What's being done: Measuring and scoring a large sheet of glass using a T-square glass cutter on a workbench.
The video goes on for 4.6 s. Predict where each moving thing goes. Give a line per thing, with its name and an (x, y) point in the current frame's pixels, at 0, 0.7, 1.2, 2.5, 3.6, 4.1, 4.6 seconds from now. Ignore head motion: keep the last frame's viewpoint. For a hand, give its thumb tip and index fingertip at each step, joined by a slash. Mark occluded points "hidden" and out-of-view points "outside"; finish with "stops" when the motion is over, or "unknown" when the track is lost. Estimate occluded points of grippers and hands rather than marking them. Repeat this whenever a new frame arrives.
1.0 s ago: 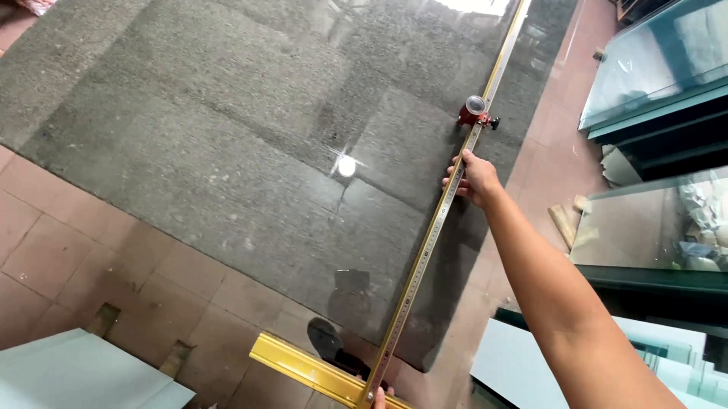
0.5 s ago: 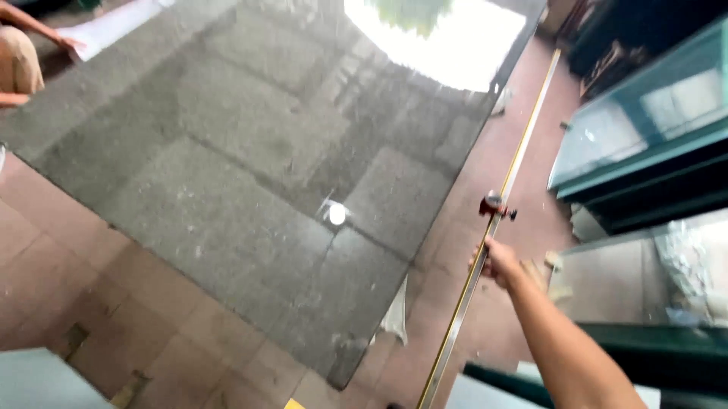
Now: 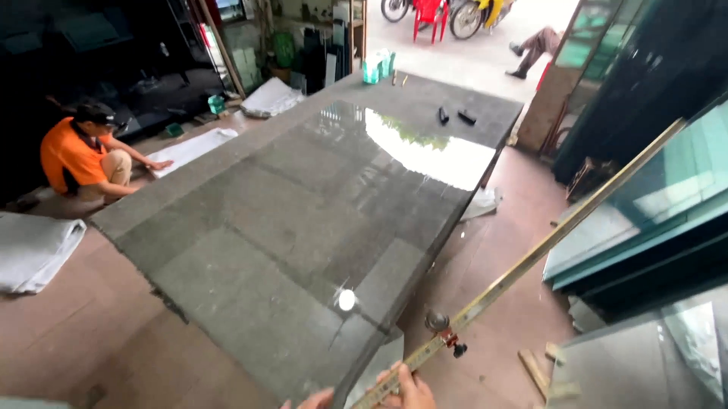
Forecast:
yellow T-square glass cutter: (438, 341) outside outside outside outside (288, 395) (195, 286)
left hand: (359, 401)/(346, 379) outside outside outside outside outside/(202, 389) (22, 358)/(4, 334)
right hand: (404, 362)/(393, 367) outside outside/(440, 405) (505, 408)/(497, 380) (464, 396)/outside (216, 404)/(216, 392) (297, 258)/(299, 249)

